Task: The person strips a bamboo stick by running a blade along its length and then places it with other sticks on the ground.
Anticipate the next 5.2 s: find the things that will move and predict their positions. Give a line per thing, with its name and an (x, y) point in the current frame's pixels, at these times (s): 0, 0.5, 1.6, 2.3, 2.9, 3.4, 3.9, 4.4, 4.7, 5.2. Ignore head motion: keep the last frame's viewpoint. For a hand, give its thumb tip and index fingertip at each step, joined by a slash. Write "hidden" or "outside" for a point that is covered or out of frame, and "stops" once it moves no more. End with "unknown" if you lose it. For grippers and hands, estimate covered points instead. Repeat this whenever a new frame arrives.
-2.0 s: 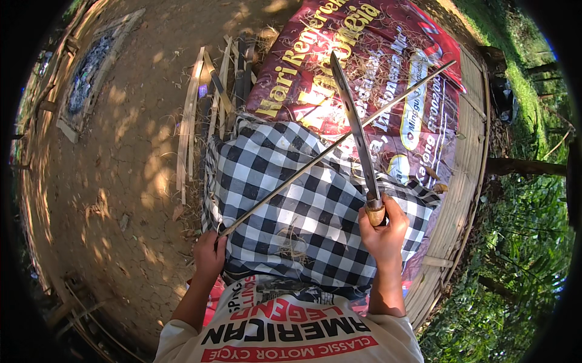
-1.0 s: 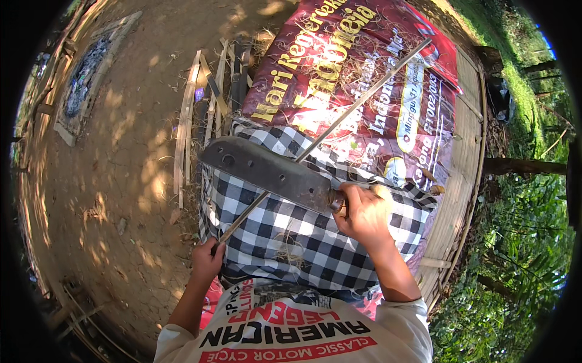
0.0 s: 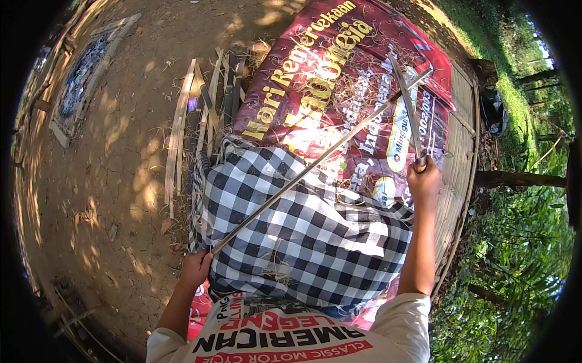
machete with wooden handle: (409, 113) (303, 155) (349, 121) (298, 123) (228, 202) (335, 116) (239, 186) (275, 152) (360, 108) (245, 171)
thin bamboo stick: (320, 160) (317, 152) (308, 179) (300, 149) (272, 147) (267, 158) (277, 141) (275, 151) (276, 146) (274, 131)
left hand: (210, 254)/(208, 258) (208, 255)/(207, 259) (217, 251)/(204, 231) (226, 237)/(220, 241) (224, 232)/(220, 233) (224, 232)/(220, 233) (220, 228)/(216, 230) (222, 228)/(217, 230) (223, 229)/(217, 230) (213, 222)/(211, 235)
right hand: (415, 165)/(420, 161) (345, 176)/(354, 167) (309, 178)/(314, 173) (307, 193)/(315, 184) (278, 218)/(281, 206) (356, 157)/(363, 153) (286, 204)/(289, 193) (317, 177)/(320, 167) (367, 149)/(373, 148) (296, 197)/(301, 186)

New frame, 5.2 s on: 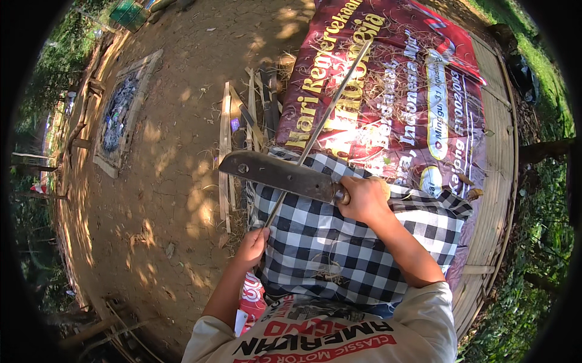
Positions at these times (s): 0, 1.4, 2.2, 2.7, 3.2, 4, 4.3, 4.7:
machete with wooden handle: (291, 179) (289, 169) (392, 110) (337, 117) (305, 172) (429, 205) (480, 252) (497, 260)
thin bamboo stick: (314, 138) (317, 144) (319, 137) (318, 175) (304, 165) (336, 144) (339, 163) (360, 157)
left hand: (266, 230)/(265, 242) (270, 232)/(271, 246) (269, 232)/(269, 243) (259, 263)/(259, 267) (253, 262)/(253, 266) (266, 251)/(258, 252) (285, 254)/(276, 246) (333, 267)/(318, 257)
right hand: (343, 198)/(346, 187) (340, 180)/(341, 168) (408, 159)/(413, 156) (356, 182)/(363, 174) (347, 221)/(351, 208) (391, 273)/(395, 271) (420, 299)/(425, 293) (422, 310)/(428, 302)

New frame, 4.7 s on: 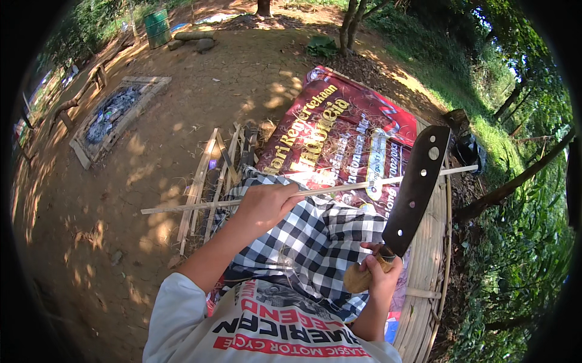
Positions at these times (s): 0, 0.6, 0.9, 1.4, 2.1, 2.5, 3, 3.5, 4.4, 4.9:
machete with wooden handle: (410, 204) (405, 183) (401, 184) (410, 202) (400, 210) (404, 206) (402, 207) (398, 198) (393, 196) (393, 196)
thin bamboo stick: (314, 192) (352, 209) (346, 200) stops
left hand: (301, 201)/(292, 199) (336, 192)/(337, 179) (240, 177)/(237, 171) (210, 226)/(207, 225) (219, 216)/(216, 218) (227, 219)/(226, 222) (228, 221)/(228, 224) (217, 221)/(213, 222) (233, 183)/(228, 184) (248, 183)/(245, 185)
right hand: (367, 258)/(371, 252) (376, 205)/(377, 198) (389, 184)/(386, 182) (419, 195)/(416, 198) (405, 201)/(404, 204) (403, 203)/(401, 207) (399, 202)/(398, 206) (394, 199)/(395, 203) (390, 200)/(390, 203) (389, 200)/(388, 203)

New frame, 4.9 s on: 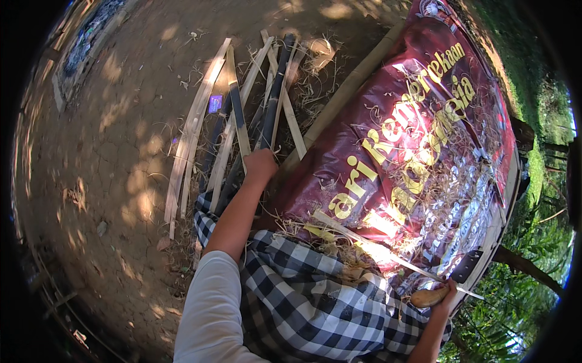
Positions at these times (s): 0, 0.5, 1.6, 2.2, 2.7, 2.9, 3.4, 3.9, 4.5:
machete with wooden handle: (457, 277) (452, 271) (482, 267) (490, 293) (478, 286) (476, 289) (474, 287) (475, 285) (481, 285)
wide bamboo strip: (276, 127) (227, 90) (499, 249) (461, 298) (450, 282) (449, 295) (450, 294) (449, 291) (454, 296)
left hand: (272, 161)/(267, 160) (227, 124)/(231, 119) (488, 288)/(481, 277) (435, 320)/(432, 317) (456, 294)/(496, 247) (397, 341)/(417, 305) (392, 350)/(390, 314) (391, 337)/(386, 318) (357, 337)/(340, 349)
right hand: (451, 279)/(447, 278) (445, 272)/(442, 273) (456, 280)/(454, 277) (461, 301)/(464, 296) (459, 289)/(460, 282) (460, 288)/(462, 283) (458, 285)/(460, 279) (454, 286)/(457, 281) (436, 310)/(445, 301)

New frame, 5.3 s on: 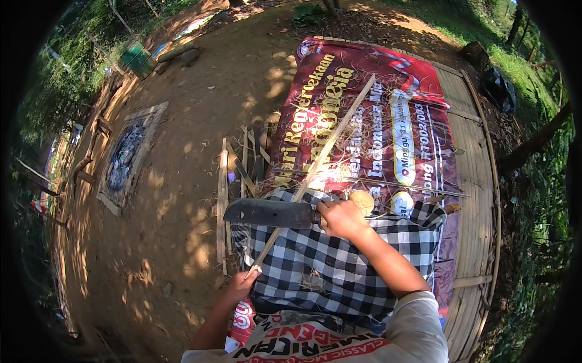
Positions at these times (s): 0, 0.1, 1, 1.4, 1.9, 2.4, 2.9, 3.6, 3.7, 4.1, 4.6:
machete with wooden handle: (284, 214) (291, 206) (266, 228) (276, 227) (315, 198) (287, 213) (323, 182) (319, 174) (332, 173) (279, 215) (331, 169)
wide bamboo strip: (314, 170) (313, 173) (315, 178) (317, 181) (322, 182) (316, 173) (325, 172) (316, 172) (325, 177) (316, 173) (324, 171)
right hand: (328, 217)/(327, 207) (334, 211)/(334, 202) (308, 236)/(306, 227) (317, 229)/(316, 218) (357, 207)/(357, 194) (324, 229)/(326, 221) (359, 196)/(360, 187) (351, 190)/(354, 186) (366, 187)/(369, 180) (318, 223)/(320, 217) (365, 189)/(367, 184)

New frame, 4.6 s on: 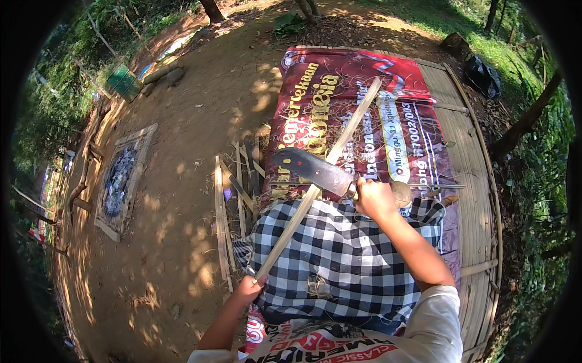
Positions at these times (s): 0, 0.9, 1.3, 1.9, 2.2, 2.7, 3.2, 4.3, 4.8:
machete with wooden handle: (327, 177) (357, 151) (283, 214) (341, 194) (344, 180) (348, 193) (324, 193) (335, 192) (332, 203)
wide bamboo strip: (320, 180) (326, 175) (328, 182) (328, 193) (329, 188) (333, 195) (327, 189) (329, 194) (325, 195)
right hand: (363, 193)/(364, 188) (386, 190)/(390, 183) (327, 243)/(327, 233) (345, 234)/(350, 225) (354, 222)/(360, 210) (359, 237)/(361, 223) (342, 236)/(343, 223) (355, 234)/(353, 225) (351, 241)/(350, 232)

